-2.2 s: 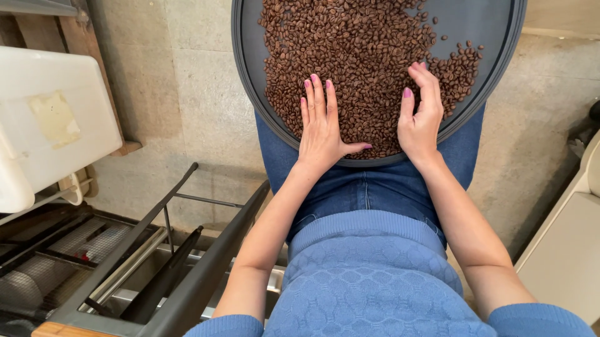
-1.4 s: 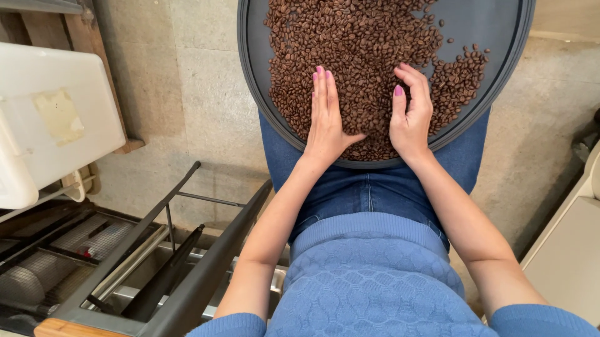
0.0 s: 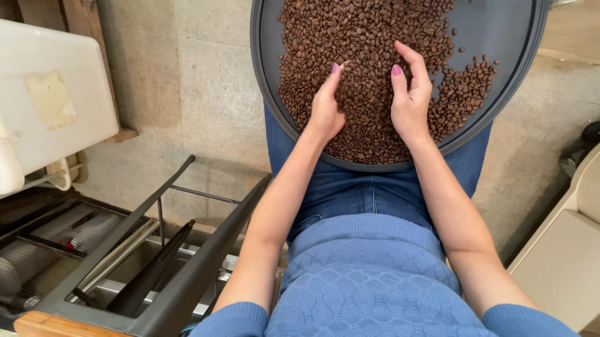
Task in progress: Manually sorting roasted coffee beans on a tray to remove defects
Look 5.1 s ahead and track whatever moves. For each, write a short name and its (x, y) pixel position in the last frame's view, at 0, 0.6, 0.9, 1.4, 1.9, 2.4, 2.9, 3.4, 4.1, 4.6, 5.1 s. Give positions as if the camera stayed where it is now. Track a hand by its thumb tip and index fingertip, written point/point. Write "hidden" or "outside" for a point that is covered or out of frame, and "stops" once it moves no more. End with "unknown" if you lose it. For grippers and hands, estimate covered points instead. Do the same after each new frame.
single roasted coffee bean: hidden hidden hidden hidden hidden (313, 50) (321, 57) (384, 108) hidden hidden hidden
left hand: (336, 69)/(356, 63) (307, 67)/(304, 56) (308, 61)/(306, 49) (310, 57)/(309, 53) (310, 57)/(303, 49) (310, 55)/(310, 44) (320, 61)/(319, 54) (377, 113)/(382, 108) (325, 91)/(313, 66) (345, 72)/(328, 44) (326, 61)/(338, 53)
right hand: (396, 69)/(396, 44) (386, 74)/(386, 55) (387, 75)/(387, 57) (386, 75)/(387, 57) (384, 78)/(383, 60) (383, 79)/(382, 61) (387, 78)/(385, 63) (388, 88)/(377, 76) (403, 37)/(402, 20) (391, 62)/(386, 40) (402, 53)/(384, 37)

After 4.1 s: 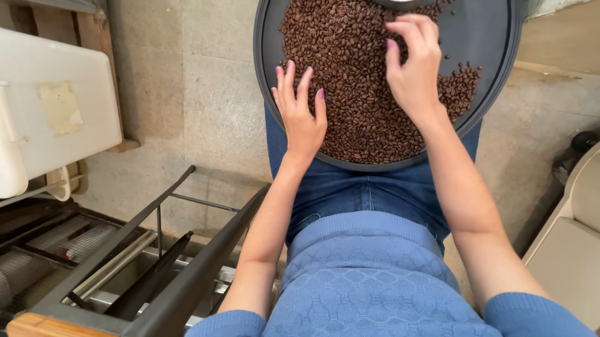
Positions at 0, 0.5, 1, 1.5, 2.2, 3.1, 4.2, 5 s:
handful of roasted coffee beans: hidden (356, 83) (355, 83) (349, 85) (341, 83) (343, 87) (340, 88) (334, 91)
left hand: (322, 93)/(311, 69) (340, 75)/(325, 51) (323, 66)/(334, 61) (324, 63)/(347, 54) stops
right hand: (392, 41)/(390, 26) (382, 65)/(377, 47) (392, 57)/(376, 44) (379, 76)/(372, 60) (357, 86)/(356, 78) outside/(428, 3) (364, 70)/(360, 65) (338, 86)/(334, 76)

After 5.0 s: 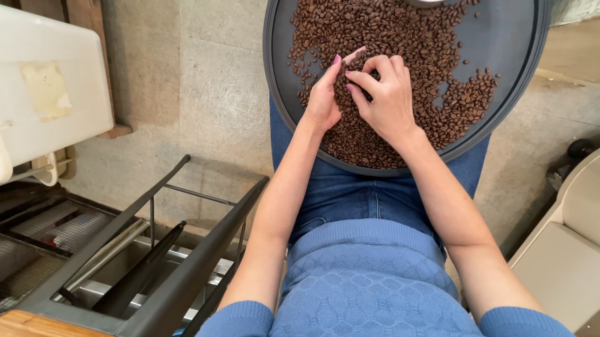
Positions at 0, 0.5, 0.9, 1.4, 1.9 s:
right hand: (352, 84)/(349, 74) (374, 73)/(372, 74) outside/(481, 1) (413, 46)/(406, 34) (388, 46)/(388, 42)

